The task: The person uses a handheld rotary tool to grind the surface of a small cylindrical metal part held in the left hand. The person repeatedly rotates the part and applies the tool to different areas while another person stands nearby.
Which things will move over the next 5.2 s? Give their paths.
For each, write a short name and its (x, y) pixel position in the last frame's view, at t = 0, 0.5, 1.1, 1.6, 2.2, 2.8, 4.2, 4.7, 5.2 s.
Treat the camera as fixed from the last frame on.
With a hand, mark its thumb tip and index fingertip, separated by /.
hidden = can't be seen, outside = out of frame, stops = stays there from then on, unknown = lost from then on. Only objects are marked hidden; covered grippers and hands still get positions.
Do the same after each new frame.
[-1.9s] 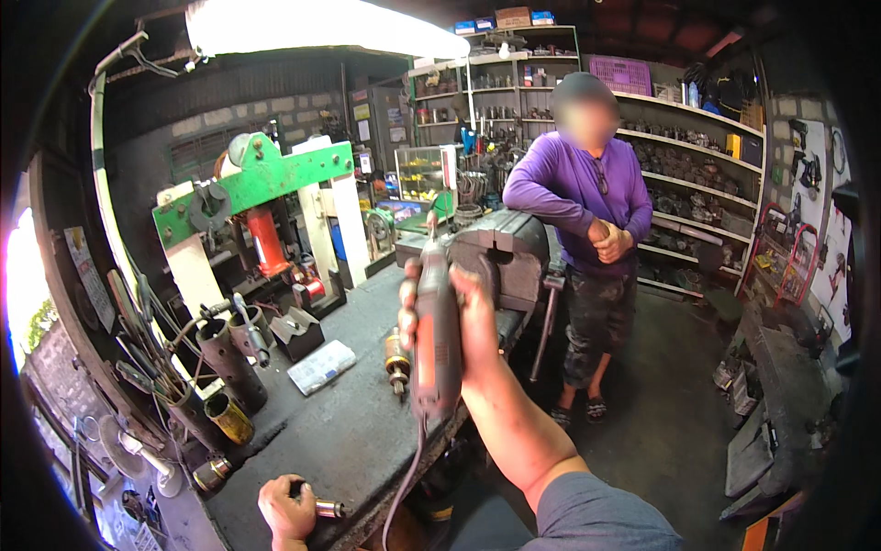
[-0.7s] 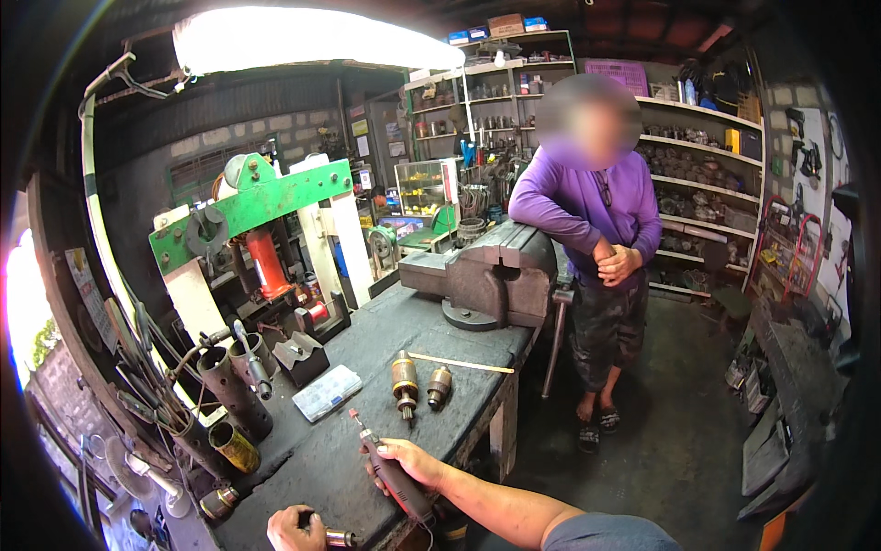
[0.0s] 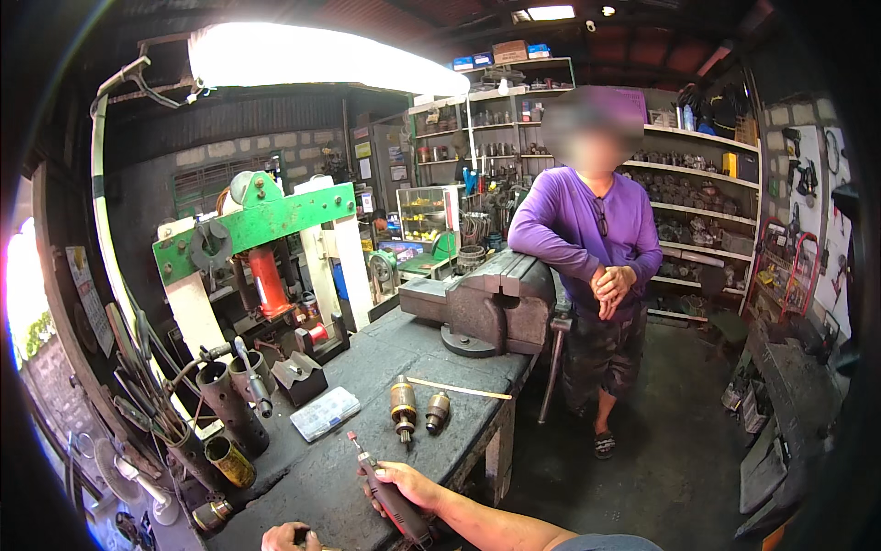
dark gray and red rotary tool: (390, 497) (389, 500) (388, 499) (393, 500) (386, 501) (388, 500) (390, 506) (383, 514) (386, 516)
left hand: (311, 531)/(304, 527) (310, 533)/(304, 529) (309, 532)/(302, 527) (309, 537)/(302, 533) (311, 533)/(304, 530) (311, 534)/(304, 529) (280, 530)/(264, 514) (298, 536)/(291, 531) (299, 538)/(293, 532)
right hand: (376, 472)/(356, 473) (375, 472)/(357, 475) (374, 472)/(355, 473) (377, 475)/(358, 476) (375, 474)/(355, 476) (374, 473)/(356, 476) (360, 478)/(348, 483) (353, 495)/(341, 496) (358, 499)/(344, 498)

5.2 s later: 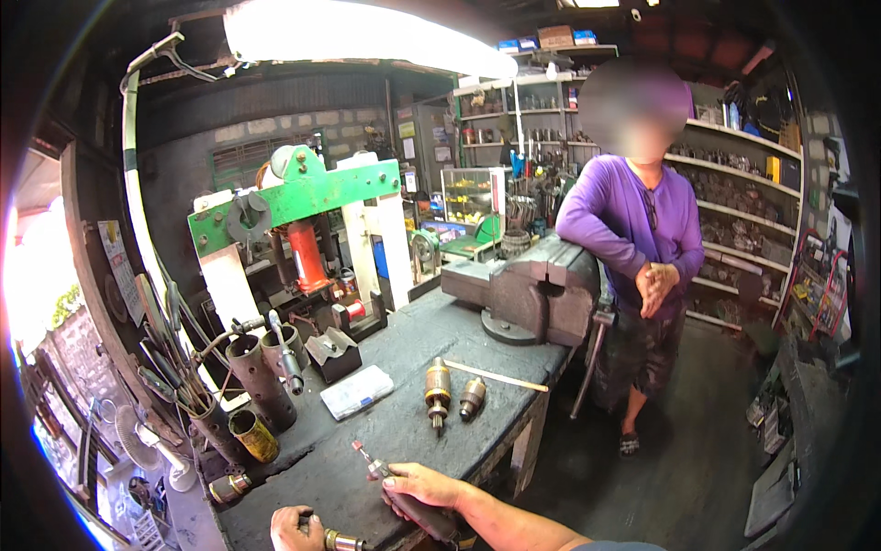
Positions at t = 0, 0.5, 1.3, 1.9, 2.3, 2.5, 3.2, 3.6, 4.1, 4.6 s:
left hand: (316, 517)/(310, 511) (312, 523)/(306, 516) (321, 517)/(315, 509) (313, 521)/(309, 516) (306, 520)/(303, 516) (307, 521)/(303, 516) (307, 523)/(297, 509) (294, 525)/(248, 475) (314, 516)/(280, 487) (321, 524)/(306, 512)
right hand: (382, 482)/(367, 480) (382, 482)/(368, 482) (400, 477)/(386, 478) (386, 485)/(375, 485) (381, 485)/(369, 485) (381, 486)/(368, 485) (392, 471)/(376, 473) (389, 470)/(375, 472) stops

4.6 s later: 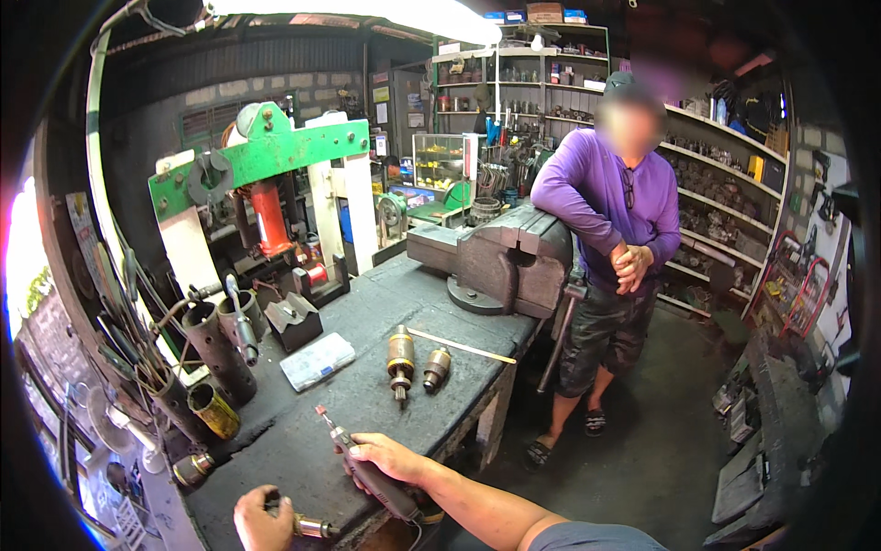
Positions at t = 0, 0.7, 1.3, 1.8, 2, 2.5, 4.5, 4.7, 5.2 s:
dark gray and red rotary tool: (370, 474) (363, 477) (404, 510) (397, 518) (397, 517) (393, 515) (390, 516) stops
cylindrical metal motor armature: (295, 522) (292, 515) (312, 513) (316, 511) stops
left hand: (286, 504)/(271, 492) (290, 495)/(281, 488) (300, 481)/(294, 475) stops
right hand: (350, 452)/(336, 454) (345, 455)/(326, 448) (370, 506)/(379, 512) (363, 532)/(393, 518) (365, 534)/(393, 518) (367, 536)/(389, 514) stops

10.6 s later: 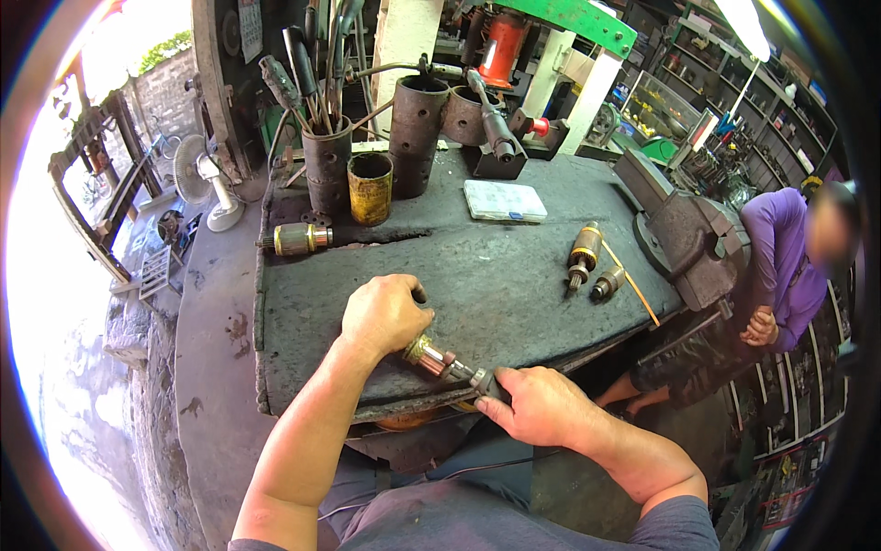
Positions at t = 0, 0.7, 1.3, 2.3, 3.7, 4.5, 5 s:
dark gray and red rotary tool: (512, 397) (515, 390) (513, 344) (494, 348) (496, 347) (497, 343) (521, 388)
cylindrical metal motor armature: (417, 347) (416, 346) (390, 339) (371, 336) (381, 338) (382, 340) (404, 349)
left hand: (425, 314)/(414, 299) (426, 313)/(416, 298) (410, 312)/(398, 296) (388, 307)/(376, 298) (397, 307)/(384, 298) (401, 306)/(387, 296) (421, 315)/(407, 300)
right hand: (477, 405)/(506, 394) (479, 398)/(508, 389) (508, 300)/(490, 307) (494, 298)/(467, 307) (494, 301)/(470, 310) (502, 290)/(478, 299) (514, 371)/(490, 366)

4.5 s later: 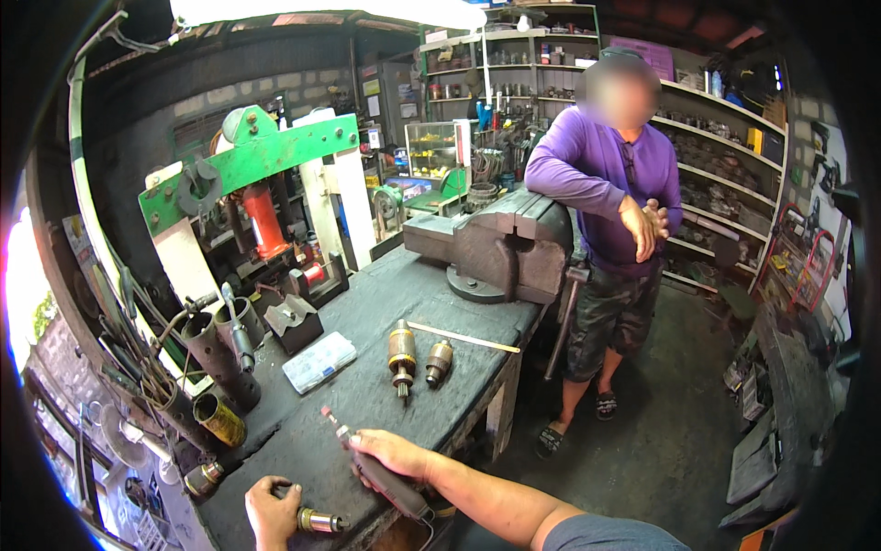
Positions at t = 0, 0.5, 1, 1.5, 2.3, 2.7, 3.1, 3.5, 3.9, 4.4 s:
dark gray and red rotary tool: (380, 474) (404, 502) (411, 516) (397, 513) (392, 512) (387, 509) (391, 512) (391, 520) (393, 518) (392, 508)
cylindrical metal motor armature: (303, 518) (319, 516) (325, 514) stops
left hand: (297, 489)/(285, 486) (310, 489)/(298, 482) stops
right hand: (350, 437)/(343, 451) (385, 496)/(374, 499) (383, 528)/(403, 517) (374, 535)/(402, 514) (369, 529)/(393, 509) (367, 531)/(389, 509) (368, 530)/(391, 509) (369, 536)/(389, 513) (372, 539)/(390, 514) (369, 529)/(393, 509)

